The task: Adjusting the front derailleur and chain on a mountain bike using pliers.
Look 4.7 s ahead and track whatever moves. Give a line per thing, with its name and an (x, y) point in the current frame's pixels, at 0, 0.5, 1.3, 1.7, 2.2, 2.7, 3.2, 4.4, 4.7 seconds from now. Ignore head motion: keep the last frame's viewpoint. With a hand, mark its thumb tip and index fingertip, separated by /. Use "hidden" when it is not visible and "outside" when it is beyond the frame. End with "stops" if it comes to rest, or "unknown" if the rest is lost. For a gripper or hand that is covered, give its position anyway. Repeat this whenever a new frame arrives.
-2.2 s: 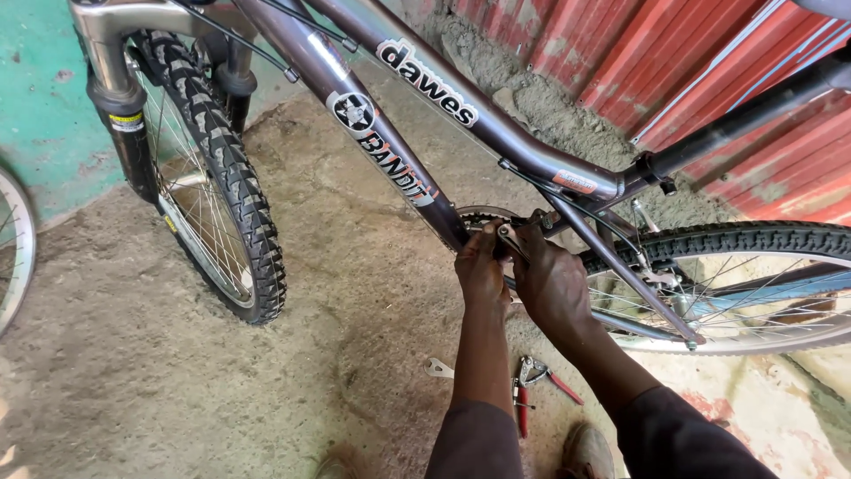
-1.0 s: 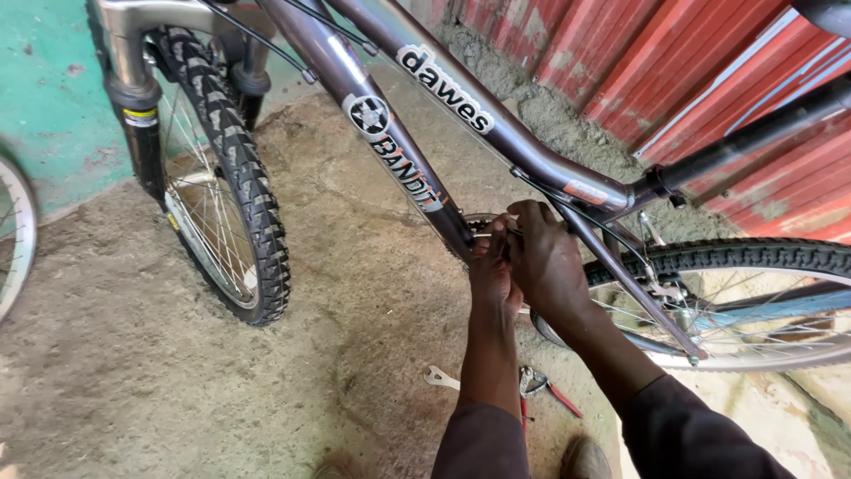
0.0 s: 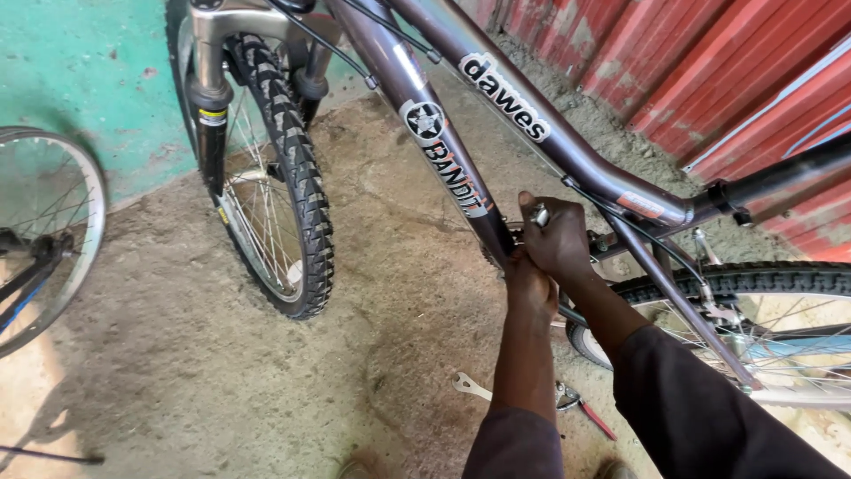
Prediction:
silver folding multi-tool: (540, 216) (539, 186) (547, 194) hidden hidden hidden hidden (694, 359) (720, 380)
left hand: (534, 238)/(530, 244) (541, 240)/(522, 239) (542, 241)/(539, 248) (543, 236)/(535, 238) (564, 266)/(552, 253) (538, 232)/(544, 237) (551, 218)/(559, 232) (664, 324)/(641, 318) (705, 346)/(694, 351)
right hand: (522, 195)/(538, 233) (531, 175)/(536, 206) (519, 184)/(543, 195) (553, 175)/(541, 196) (543, 191)/(554, 168) (542, 173)/(545, 200) (505, 190)/(514, 182) (691, 367)/(695, 350) (707, 393)/(707, 390)

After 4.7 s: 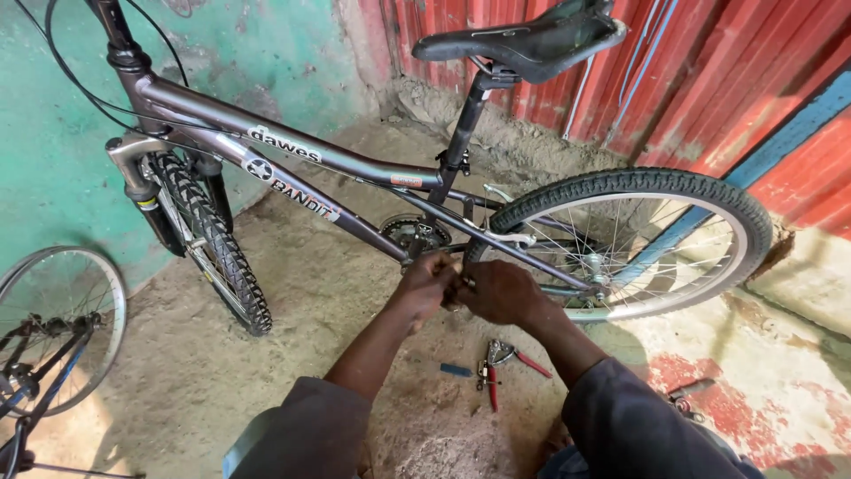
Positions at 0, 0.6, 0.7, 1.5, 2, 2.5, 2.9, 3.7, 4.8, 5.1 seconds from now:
silver folding multi-tool: (467, 282) (472, 267) (473, 265) (479, 249) (519, 228) (567, 202) (562, 199) (480, 228) (472, 225) (466, 221)
gray Dawes mountain bike: (433, 181) (433, 181) (433, 181) (429, 197) (430, 201) (431, 193) (426, 194) (431, 188) (431, 180) (431, 181)
left hand: (456, 264)/(460, 270) (414, 243)/(400, 224) (433, 238)/(417, 213) (423, 208)/(429, 213) (433, 195)/(410, 161) (430, 202)/(402, 180) (432, 204)/(401, 185) (435, 200)/(410, 173) (433, 205)/(422, 171) (435, 208)/(423, 171)
right hand: (449, 291)/(470, 292) (487, 274)/(496, 268) (483, 263)/(499, 248) (490, 240)/(505, 225) (477, 268)/(494, 250) (550, 219)/(560, 208) (545, 223)/(556, 199) (469, 231)/(471, 227) (458, 231)/(470, 228) (441, 224)/(457, 218)

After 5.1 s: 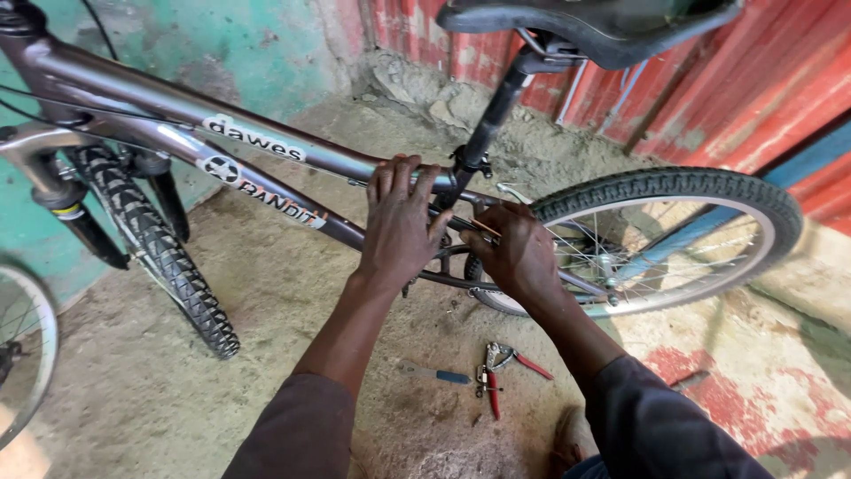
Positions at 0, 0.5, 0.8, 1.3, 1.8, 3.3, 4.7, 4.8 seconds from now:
silver folding multi-tool: (487, 230) (482, 231) (479, 227) (482, 229) (501, 212) (494, 257) (470, 240) (472, 235)
left hand: (449, 214)/(434, 169) (434, 200)/(403, 193) (425, 195)/(414, 203) (440, 203)/(425, 212) (431, 215)/(428, 219) (388, 176)/(371, 183) (306, 148)/(288, 164) (306, 148)/(286, 166)
right hand: (457, 234)/(474, 225) (456, 230)/(467, 230) (459, 226)/(467, 221) (463, 231)/(471, 228) (488, 210)/(490, 214) (476, 213)/(473, 212) (448, 248)/(461, 249) (449, 238)/(460, 245)

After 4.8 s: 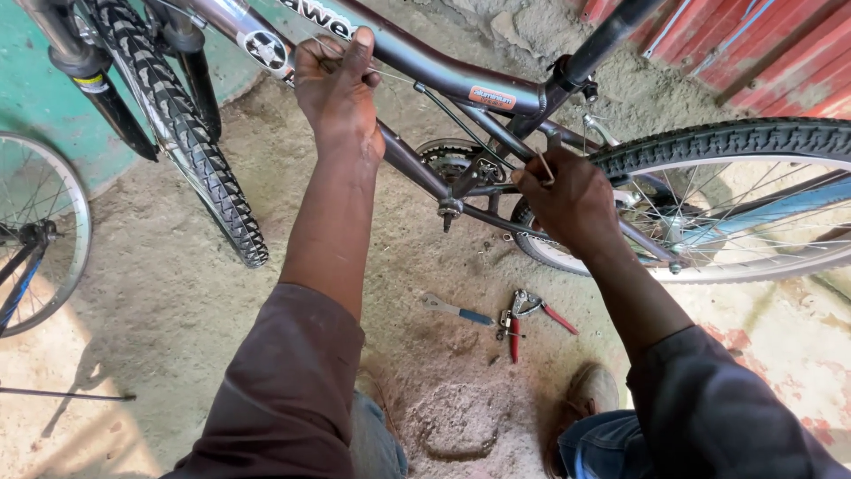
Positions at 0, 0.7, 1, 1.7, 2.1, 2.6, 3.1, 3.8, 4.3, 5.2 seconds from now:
silver folding multi-tool: (545, 170) (551, 158) (545, 160) (541, 164) (576, 164) (581, 169) (581, 173) (517, 266) hidden hidden
left hand: (366, 33)/(340, 54) (360, 31)/(334, 39) (367, 35)/(336, 52) (369, 38)/(346, 54) (484, 107)/(464, 118) (477, 141)/(477, 142) (478, 139)/(480, 141) (480, 184)/(471, 172) (474, 178)/(467, 166) (476, 203)/(465, 193)
right hand: (518, 170)/(527, 180) (519, 168)/(547, 151) (511, 176)/(540, 148) (513, 185)/(539, 148) (549, 193)/(559, 177) (552, 184)/(563, 180) (553, 185)/(568, 183) (512, 271)/(514, 267) (548, 276)/(549, 271) (523, 299)/(533, 293)

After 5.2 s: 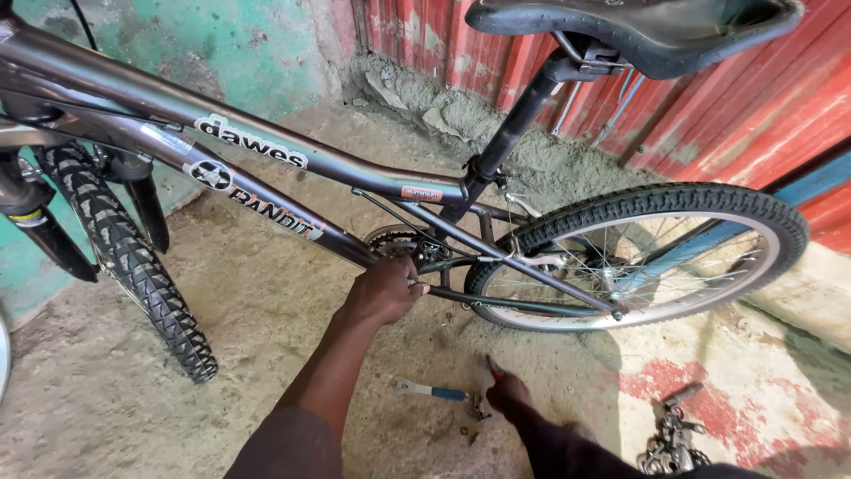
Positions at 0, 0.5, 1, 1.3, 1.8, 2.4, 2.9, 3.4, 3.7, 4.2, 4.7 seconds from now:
red-handled pliers: (496, 373) (451, 316) (468, 299) (457, 295) (476, 279) (469, 304) (467, 310) (470, 305) (475, 294) (480, 309) (559, 268)
left hand: (423, 287)/(413, 278) (425, 259)/(422, 273) (462, 287)/(448, 283) (467, 262)/(472, 269) (462, 256)/(466, 259) (428, 248)/(431, 244) (443, 238)/(453, 238) (455, 231)/(462, 223) (450, 245)/(451, 258) (453, 223)/(452, 235) (481, 261)/(482, 271)
right hand: (491, 367)/(499, 359) (468, 326)/(480, 346) (452, 328)/(451, 293) (447, 323)/(447, 317) (458, 280)/(453, 310) (448, 301)/(439, 320) (451, 310)/(436, 323) (454, 302)/(440, 313) (459, 296)/(447, 307) (462, 303)/(443, 329) (518, 272)/(521, 277)

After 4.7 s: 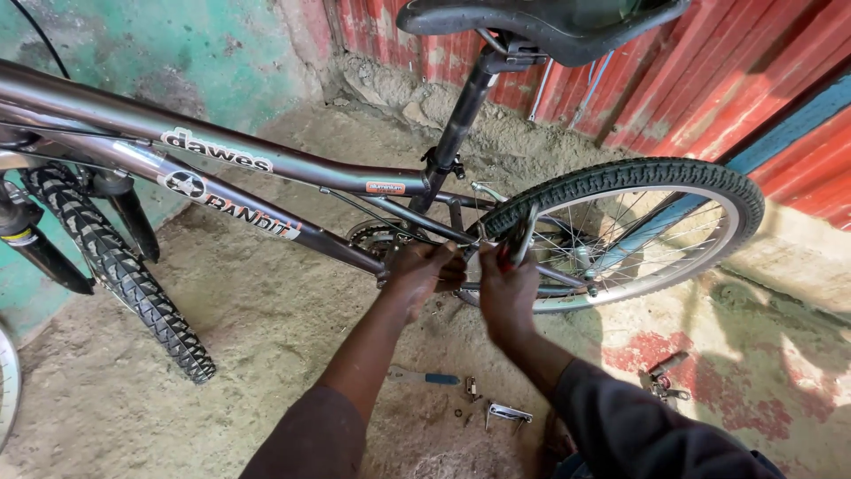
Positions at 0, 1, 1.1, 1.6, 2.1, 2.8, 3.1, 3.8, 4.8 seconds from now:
red-handled pliers: (516, 243) (510, 223) (510, 220) (509, 223) (508, 221) (482, 230) (464, 243) (475, 228) (480, 330)
left hand: (455, 245)/(459, 255) (471, 251)/(469, 242) (469, 255)/(467, 242) (473, 247)/(474, 253) (473, 253)/(472, 251) (445, 256)/(445, 233) (449, 258)/(441, 237) (476, 247)/(454, 219) (394, 262)/(388, 265)
right hand: (487, 252)/(490, 257) (487, 254)/(488, 227) (489, 246)/(491, 223) (479, 245)/(488, 231) (484, 246)/(485, 229) (470, 242)/(474, 217) (469, 249)/(463, 229) (475, 244)/(476, 226) (482, 333)/(493, 327)

